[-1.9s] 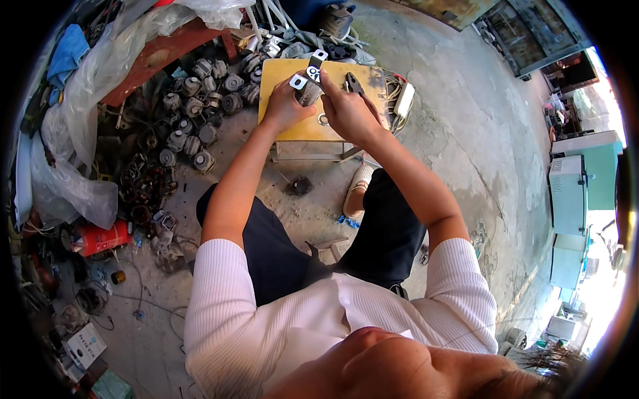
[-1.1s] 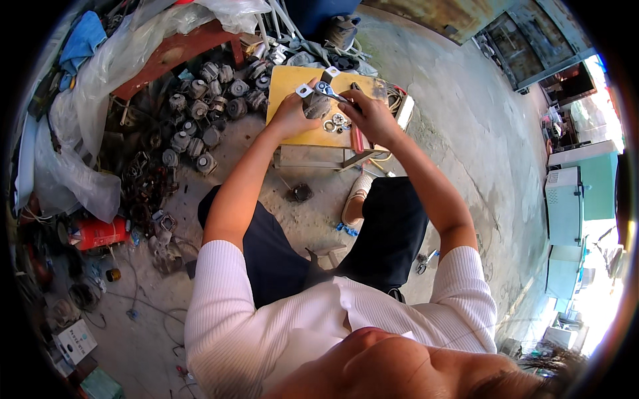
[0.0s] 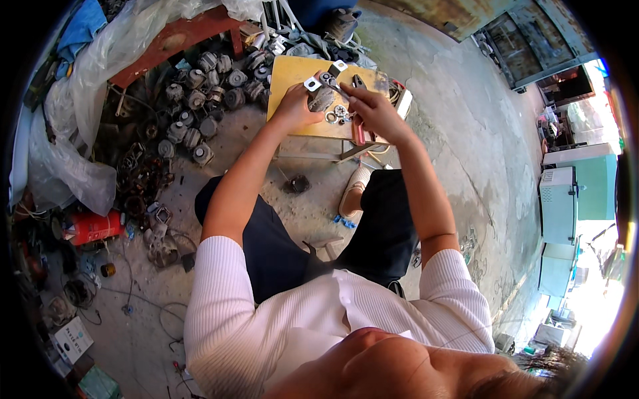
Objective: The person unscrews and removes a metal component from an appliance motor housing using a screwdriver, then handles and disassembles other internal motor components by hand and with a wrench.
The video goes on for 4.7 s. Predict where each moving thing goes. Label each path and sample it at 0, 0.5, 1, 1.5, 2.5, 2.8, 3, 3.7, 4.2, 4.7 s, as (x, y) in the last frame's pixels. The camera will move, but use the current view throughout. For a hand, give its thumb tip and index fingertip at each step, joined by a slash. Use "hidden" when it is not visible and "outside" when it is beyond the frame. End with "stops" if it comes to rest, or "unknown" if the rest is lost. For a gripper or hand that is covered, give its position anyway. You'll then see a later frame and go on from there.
grey metal motor: (321, 99) (321, 99) (321, 101) (312, 106) (311, 106) (311, 106) (313, 105) (315, 107) (312, 108) (308, 107)
U-shaped metal mounting bracket: (324, 79) (323, 79) (323, 86) (311, 92) (308, 93) (308, 92) (308, 92) (305, 92) (298, 92) (292, 90)
ratchet wrench with blue and black handle: (340, 91) (344, 84) (367, 96) hidden hidden hidden hidden (376, 105) stops
left hand: (322, 112)/(322, 70) (322, 114)/(319, 70) (327, 117)/(307, 67) (317, 103)/(303, 84) (314, 101)/(304, 87) (314, 102)/(302, 86) (314, 102)/(303, 86) (311, 101)/(303, 86) (310, 103)/(298, 87) (305, 101)/(295, 85)
right hand: (351, 100)/(339, 86) (357, 96)/(350, 86) (372, 108)/(375, 100) (324, 88)/(327, 86) (330, 92)/(326, 89) (328, 90)/(327, 88) (330, 89)/(328, 86) (324, 89)/(327, 85) (322, 93)/(321, 89) (318, 88)/(320, 86)

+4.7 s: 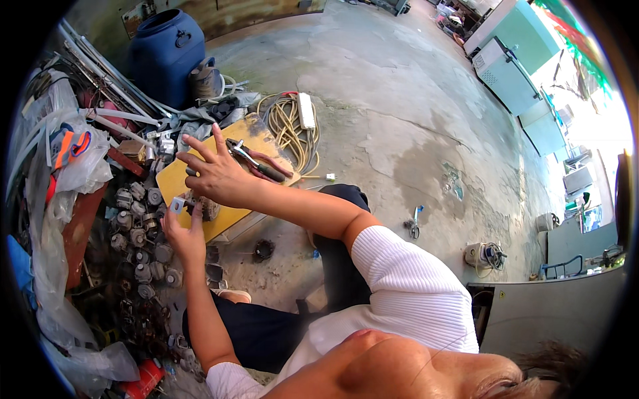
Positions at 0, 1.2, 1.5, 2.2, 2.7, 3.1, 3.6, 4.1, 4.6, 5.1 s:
U-shaped metal mounting bracket: (182, 204) (184, 205) (184, 204) (189, 202) (190, 201) (189, 200) (190, 201) (190, 200) (189, 193) (158, 193)
left hand: (198, 206)/(181, 198) (200, 205)/(183, 197) (200, 204)/(185, 198) (201, 205)/(185, 197) (202, 204)/(185, 196) (201, 204)/(184, 196) (202, 203)/(184, 198) (203, 203)/(183, 197) (201, 202)/(185, 198) (162, 202)/(162, 197)
right hand: (197, 188)/(197, 185) (200, 190)/(198, 186) (202, 188)/(197, 186) (203, 185)/(200, 185) (205, 183)/(202, 183) (202, 184)/(202, 184) (204, 183)/(203, 183) (204, 181)/(199, 185) (199, 169)/(182, 169) (209, 136)/(201, 128)

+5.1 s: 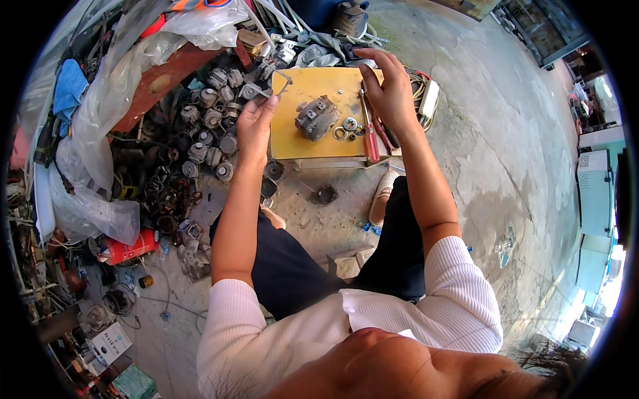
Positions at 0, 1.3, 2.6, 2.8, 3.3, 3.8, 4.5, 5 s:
U-shaped metal mounting bracket: (277, 87) hidden (325, 241) (326, 240) stops
ratchet wrench with blue and black handle: (377, 122) (377, 122) (377, 122) (377, 122) (377, 122) (377, 122) (377, 122) (374, 102)
left hand: (274, 97)/(275, 93) (241, 182)/(234, 185) (323, 240)/(320, 225) (341, 232)/(340, 219) (277, 118)/(276, 104) (266, 108)/(263, 98) (275, 103)/(269, 89) (273, 108)/(268, 97)
right hand: (362, 66)/(359, 54) (358, 87)/(353, 84) (363, 96)/(360, 90) (367, 96)/(361, 91) (354, 123)/(349, 117) (353, 107)/(359, 101) (383, 99)/(387, 87) (382, 101)/(390, 97)

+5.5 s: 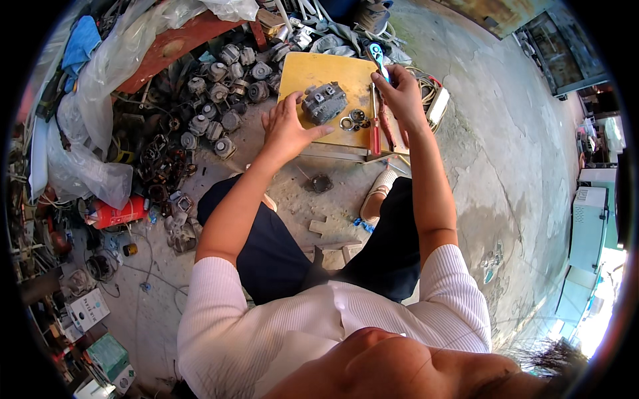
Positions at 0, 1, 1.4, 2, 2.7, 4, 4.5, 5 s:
grey metal motor: (323, 103) (324, 91) (325, 93) (326, 95) (323, 91) (314, 104) (306, 110) (318, 108)
ratchet wrench with blue and black handle: (382, 68) (384, 70) (376, 74) (367, 78) (483, 150) (361, 99) (354, 101) (348, 96)
left hand: (329, 130)/(297, 94) (311, 112)/(312, 93) (310, 114)/(315, 93) (311, 115)/(321, 96) (312, 114)/(318, 88) (332, 125)/(294, 94) (307, 137)/(293, 81) (333, 131)/(312, 88)
right hand: (373, 74)/(377, 75) (376, 76)/(377, 79) (356, 85)/(362, 78) (350, 92)/(361, 89) (472, 156)/(478, 158) (366, 106)/(358, 105) (360, 106)/(354, 111) (350, 96)/(351, 107)

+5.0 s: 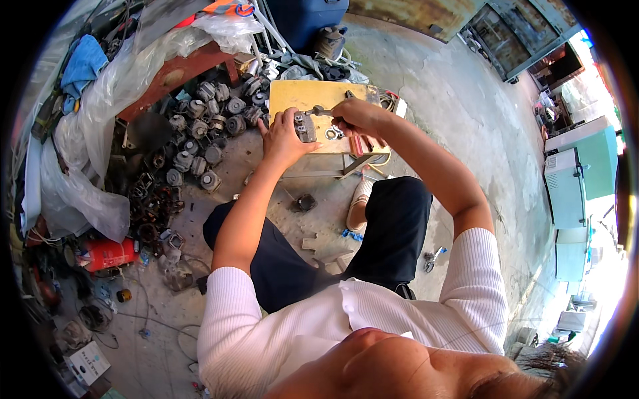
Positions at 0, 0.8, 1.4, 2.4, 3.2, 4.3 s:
ratchet wrench with blue and black handle: (329, 113) (320, 100) (325, 101) (319, 113) (326, 119) (315, 96)
right hand: (330, 112)/(332, 121) (311, 96)/(319, 98) (327, 109)/(328, 114) (326, 117)/(332, 120) (330, 125)/(325, 116) (316, 95)/(319, 99)

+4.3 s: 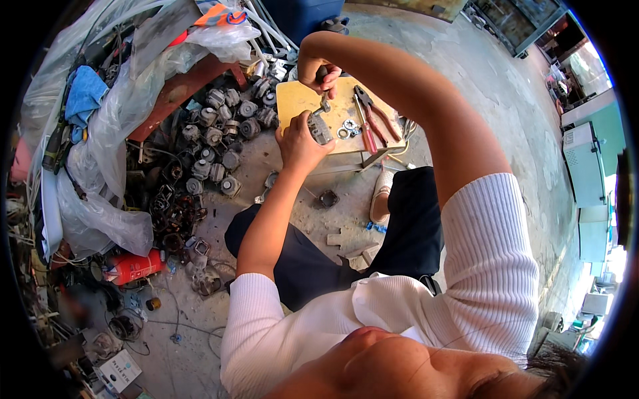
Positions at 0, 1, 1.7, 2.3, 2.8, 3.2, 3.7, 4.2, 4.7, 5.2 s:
ratchet wrench with blue and black handle: (324, 94) (326, 95) (336, 119) (354, 137) (350, 132) (348, 125) (342, 128) (342, 131) stops
right hand: (325, 93)/(330, 96) (324, 95)/(326, 93) (345, 143)/(342, 117) (366, 147)/(350, 135) (364, 140)/(350, 137) (351, 121)/(351, 124) (353, 127)/(363, 127) (363, 137)/(361, 135) (367, 139)/(362, 134) (356, 144)/(352, 139)

